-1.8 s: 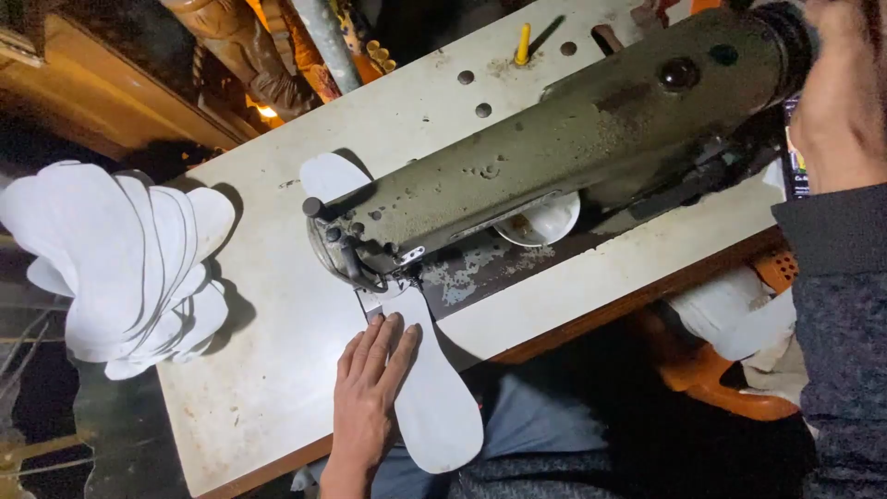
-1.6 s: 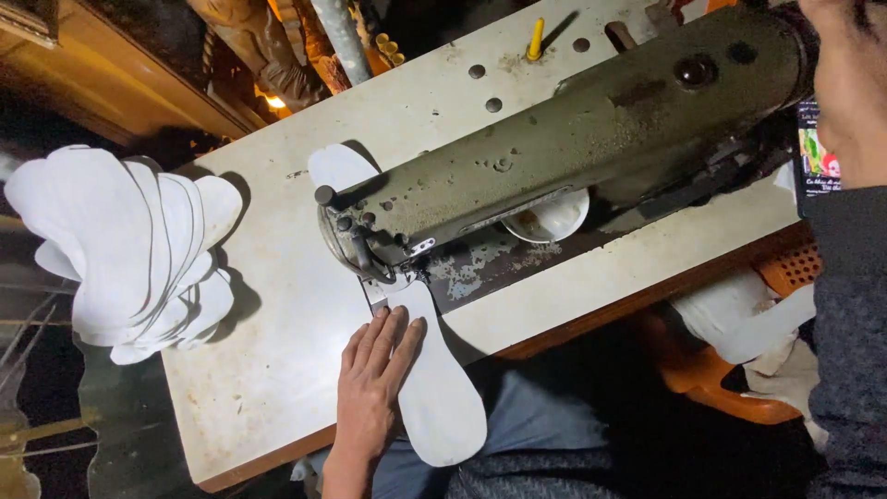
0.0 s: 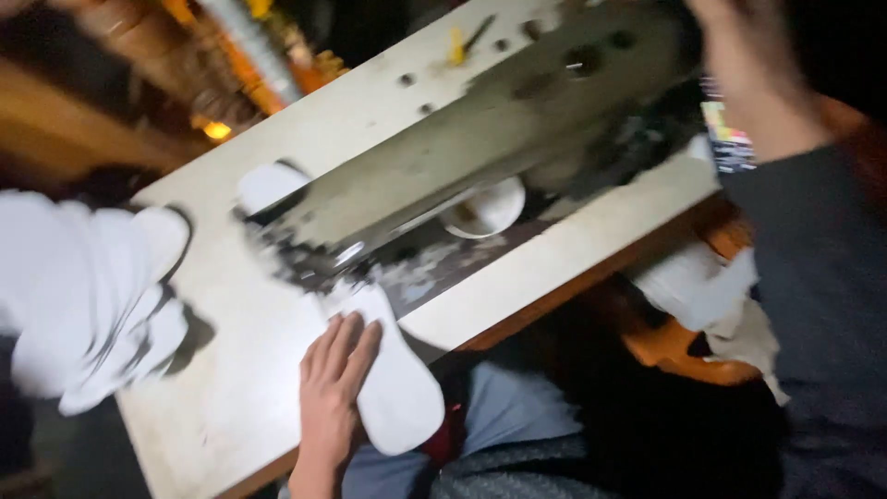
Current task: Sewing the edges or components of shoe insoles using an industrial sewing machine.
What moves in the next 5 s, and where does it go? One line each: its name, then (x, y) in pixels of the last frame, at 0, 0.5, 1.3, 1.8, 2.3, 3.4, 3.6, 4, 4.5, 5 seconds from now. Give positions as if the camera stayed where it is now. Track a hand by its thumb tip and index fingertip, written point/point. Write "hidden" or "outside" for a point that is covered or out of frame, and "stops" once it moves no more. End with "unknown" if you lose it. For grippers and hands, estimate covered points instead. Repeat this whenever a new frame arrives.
white shoe insole: (274, 190) (274, 190) (274, 190) (274, 190) (274, 190) (274, 190) (249, 209) (205, 246) (192, 293) outside
white shoe insole: (391, 369) (389, 367) (387, 367) (381, 363) (376, 364) (371, 343) (367, 337) (368, 329) (359, 323) (356, 312)
left hand: (363, 370)/(375, 326) (356, 365)/(368, 322) (355, 359)/(361, 317) (341, 359)/(351, 328) (338, 357)/(342, 329) (306, 340)/(309, 302) (299, 298)/(303, 263) (310, 296)/(269, 278) (174, 376)/(166, 337) (202, 356)/(166, 336)

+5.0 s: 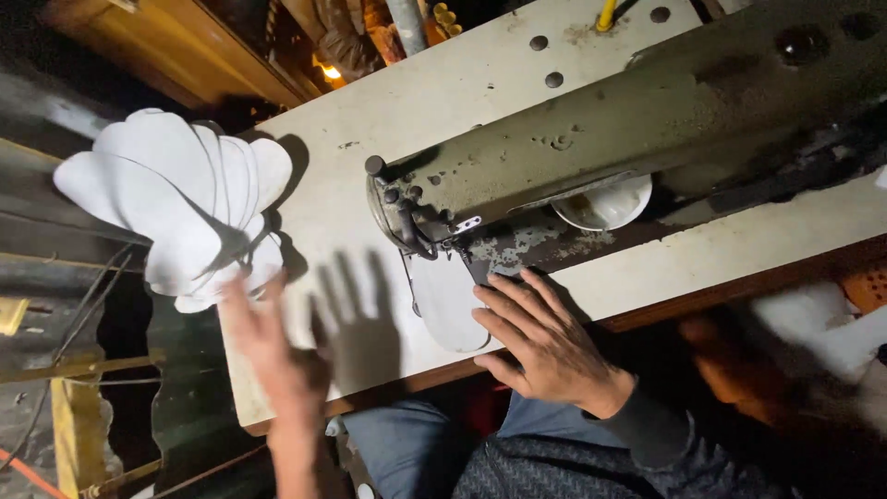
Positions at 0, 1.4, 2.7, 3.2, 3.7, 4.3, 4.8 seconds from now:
white shoe insole: (446, 281) (439, 271) (415, 206) (368, 240) (412, 311) (444, 310) (445, 305)
left hand: (301, 291)/(278, 266) (448, 321)/(421, 270) (439, 285)/(412, 232) (445, 302)/(412, 262) (447, 339)/(445, 299) (461, 366)/(451, 329) (476, 370)/(458, 334)
right hand: (473, 358)/(475, 314) (462, 318)/(453, 283) (447, 313)/(452, 266) (450, 310)/(456, 263) (464, 297)/(459, 259) stops

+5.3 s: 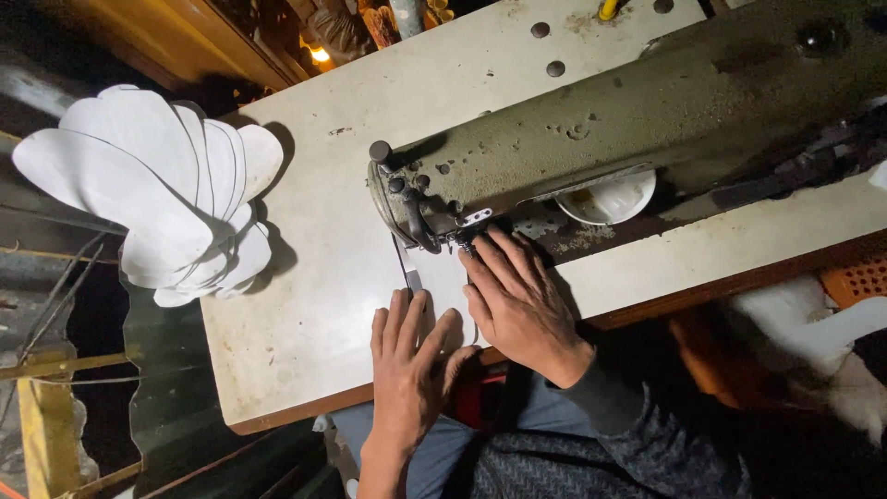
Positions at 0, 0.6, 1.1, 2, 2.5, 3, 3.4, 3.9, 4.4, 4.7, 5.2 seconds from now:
white shoe insole: (442, 283) (438, 272) (436, 259) (417, 209) (413, 194) (402, 184) (364, 202) (375, 295) (465, 313) (466, 310) (461, 300)
left hand: (470, 349)/(452, 314) (463, 333)/(440, 296) (452, 317)/(436, 281) (446, 293)/(416, 223) (445, 278)/(417, 215) (445, 269)/(415, 210) (434, 276)/(401, 215) (442, 317)/(413, 269) (510, 368)/(474, 312) (519, 381)/(477, 313) (506, 379)/(471, 316)
right hand: (465, 287)/(461, 252) (464, 289)/(460, 251) (460, 293)/(459, 252) (461, 296)/(455, 279) (456, 291)/(454, 266) (453, 295)/(454, 257) (452, 295)/(454, 255) (455, 293)/(456, 254) (476, 281)/(467, 259) stops

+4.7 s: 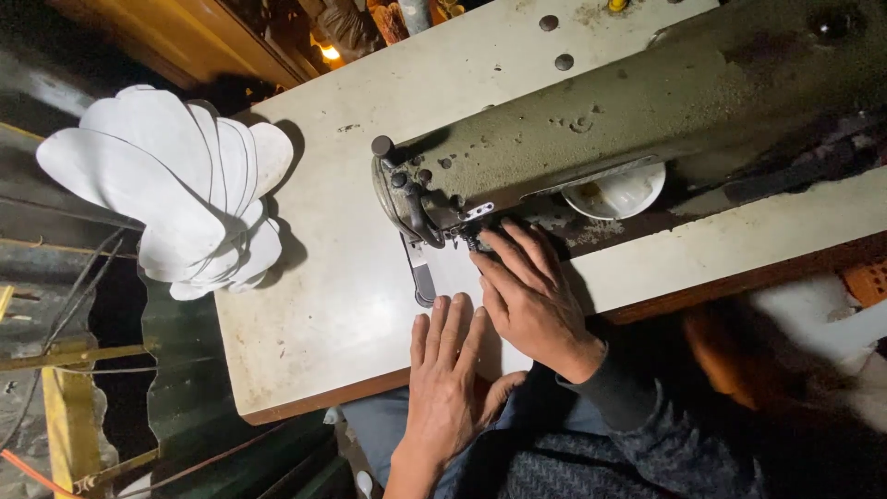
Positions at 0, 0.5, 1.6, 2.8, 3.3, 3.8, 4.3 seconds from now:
white shoe insole: (471, 305) (465, 295) (455, 278) (448, 269) (446, 264) (446, 258) (446, 254)
left hand: (524, 377)/(482, 309) (511, 375)/(476, 311) (484, 356)/(457, 296) (470, 336)/(448, 280) (464, 324)/(436, 268) (468, 315)/(433, 259) (465, 308)/(430, 250)
right hand: (484, 276)/(474, 254) (483, 279)/(474, 253) (480, 281)/(470, 256) (479, 279)/(470, 253) (477, 278)/(470, 253) (472, 282)/(469, 255) (467, 291)/(464, 259)

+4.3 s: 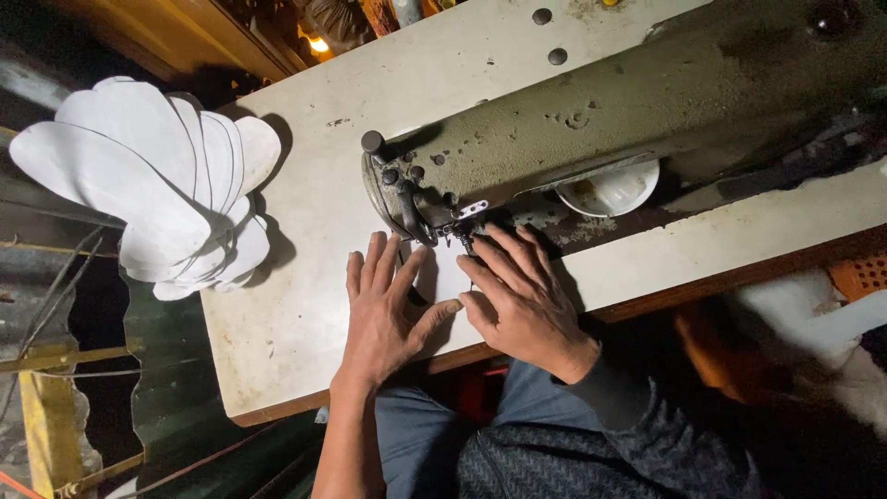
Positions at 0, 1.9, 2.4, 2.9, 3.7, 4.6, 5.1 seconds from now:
white shoe insole: (441, 254) hidden hidden (440, 238) (367, 163) stops
white shoe insole: (847, 319) (868, 314) (857, 320) (861, 318) (453, 377) (440, 348) (444, 334)
right hand: (462, 292)/(459, 259) (832, 314)/(862, 320) (878, 309)/(882, 311) outside (451, 299)/(451, 277) (478, 312)/(450, 294) (485, 296)/(456, 283)

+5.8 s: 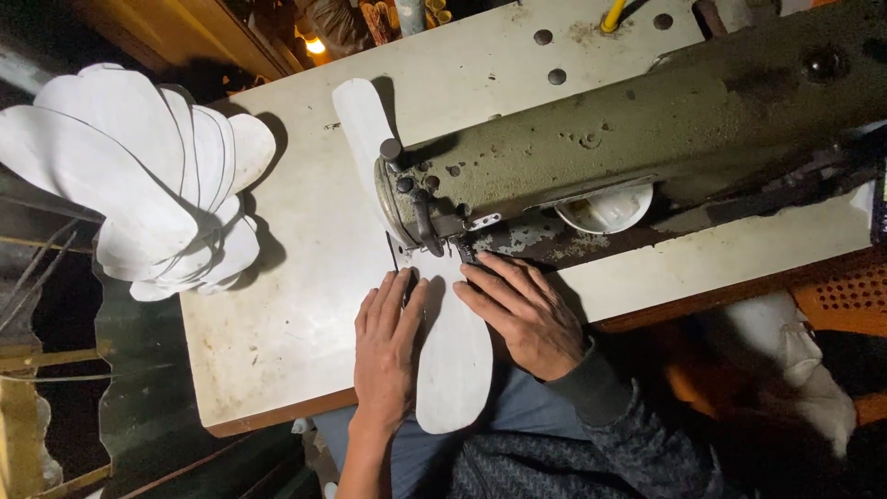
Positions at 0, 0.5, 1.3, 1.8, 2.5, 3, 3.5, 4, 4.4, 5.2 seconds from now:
white shoe insole: (370, 152) (369, 149) (325, 200) (337, 217) (186, 180) stops
white shoe insole: (452, 342) (453, 336) (450, 323) (447, 315) (443, 307) (442, 297) (448, 289) (447, 284) (448, 281) (439, 274)
left hand: (416, 322)/(421, 281) (388, 255)/(398, 220) (349, 271)/(304, 237) (332, 289)/(315, 270) (403, 371)/(366, 323) (459, 382)/(445, 342) (476, 370)/(450, 329) (475, 360)/(449, 318) (471, 357)/(446, 318) (452, 347)/(436, 314)
right hand: (499, 303)/(457, 285) (484, 304)/(453, 284) (486, 305)/(461, 291) (481, 308)/(461, 294) (483, 307)/(463, 289) (484, 307)/(462, 286) (488, 300)/(464, 283) (489, 299)/(467, 278) (490, 297)/(469, 278) (480, 305)/(468, 281)

